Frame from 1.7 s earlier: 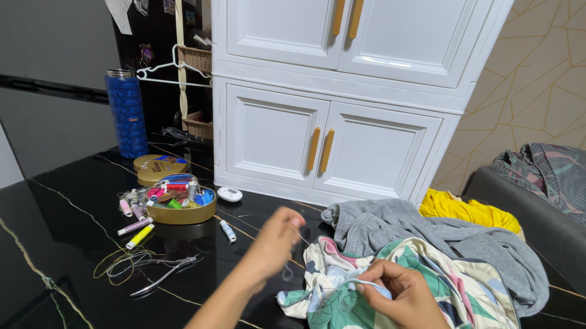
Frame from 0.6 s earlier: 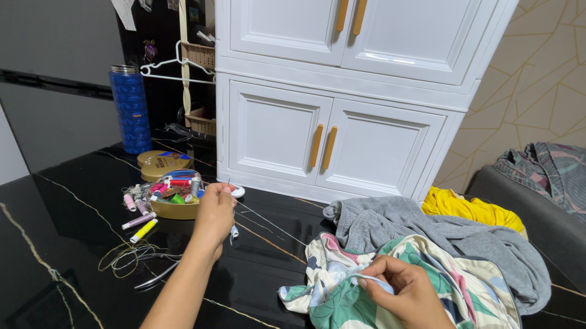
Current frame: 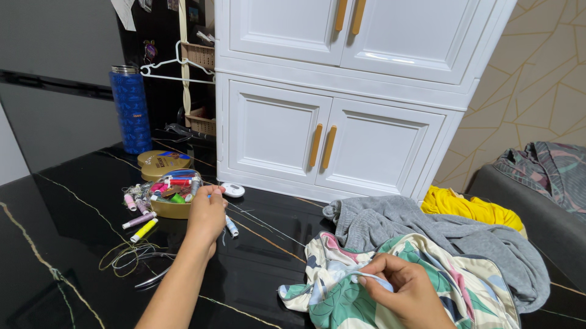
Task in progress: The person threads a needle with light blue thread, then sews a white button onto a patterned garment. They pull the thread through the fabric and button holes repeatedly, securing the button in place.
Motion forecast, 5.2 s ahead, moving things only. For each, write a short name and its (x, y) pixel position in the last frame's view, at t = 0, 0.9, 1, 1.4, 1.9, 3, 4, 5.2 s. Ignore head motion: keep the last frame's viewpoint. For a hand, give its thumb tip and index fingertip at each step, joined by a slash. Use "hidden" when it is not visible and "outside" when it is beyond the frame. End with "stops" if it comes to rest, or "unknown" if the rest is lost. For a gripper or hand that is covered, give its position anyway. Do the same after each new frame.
green and cream patterned garment: (409, 275) (410, 273) (408, 273) (418, 277) (413, 273) (415, 294) stops
needle with light blue thread: (221, 188) (335, 249) (355, 260) (360, 286) (361, 287) (352, 292) (351, 289) (343, 280)
left hand: (218, 190)/(225, 192) (329, 252)/(346, 252) (331, 257)/(351, 258) (331, 274)/(360, 278) (343, 280)/(357, 281) (336, 281)/(353, 289) (333, 276)/(354, 288) (333, 266)/(337, 268)
right hand: (366, 283)/(364, 276) (368, 299)/(364, 290) (371, 312)/(367, 299) (379, 317)/(377, 303) (372, 311)/(366, 297) (364, 313)/(359, 298) (364, 302)/(361, 293) (363, 303)/(357, 295)

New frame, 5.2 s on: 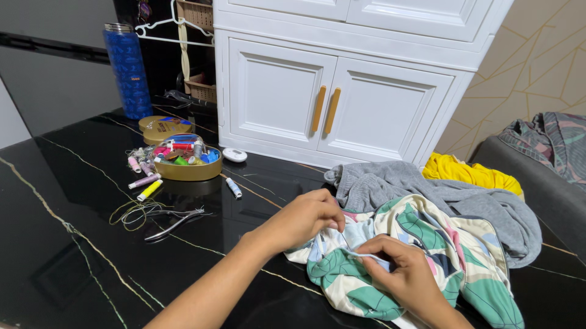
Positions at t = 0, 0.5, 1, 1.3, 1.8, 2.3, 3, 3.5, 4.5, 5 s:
needle with light blue thread: (345, 240) (351, 248) (361, 242) (368, 238) (382, 230) (317, 166) (352, 194) (250, 133) (355, 230) (359, 236)
left hand: (337, 227)/(340, 229) (343, 242)/(349, 242) (361, 250)/(373, 240) (362, 243)/(365, 238) (373, 224)/(373, 219) (319, 172)/(320, 173) (356, 199)/(355, 200) (243, 133)/(239, 141) (348, 236)/(345, 231) (354, 242)/(348, 241)
right hand: (364, 262)/(358, 255) (363, 263)/(357, 254) (374, 239)/(370, 236) (372, 239)/(368, 237) (369, 239)/(368, 238) (368, 241)/(366, 239) (368, 239)/(365, 237) stops

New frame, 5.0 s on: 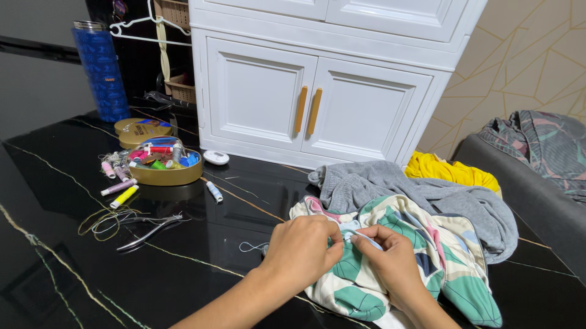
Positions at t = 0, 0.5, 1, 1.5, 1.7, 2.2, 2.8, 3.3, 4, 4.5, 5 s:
needle with light blue thread: (343, 239) (344, 239) (351, 239) (352, 243) (352, 245) (353, 249) hidden hidden (353, 228) (259, 167) (275, 165)
left hand: (339, 245)/(333, 244) (340, 247)/(334, 246) (345, 250)/(338, 247) (342, 254)/(342, 249) (348, 249)/(345, 243) (360, 282)/(344, 247) (349, 284)/(349, 244) (356, 279)/(345, 239) (347, 229)/(349, 233) (271, 178)/(271, 177) (272, 172)/(275, 180)
right hand: (356, 239)/(354, 238) (355, 240)/(353, 239) (355, 241)/(353, 239) (355, 242)/(353, 239) (356, 241)/(354, 239) (362, 243)/(363, 237) (370, 245)/(375, 236) (371, 239)/(375, 232) (353, 256)/(356, 244) (345, 263)/(345, 251) (355, 253)/(354, 242)

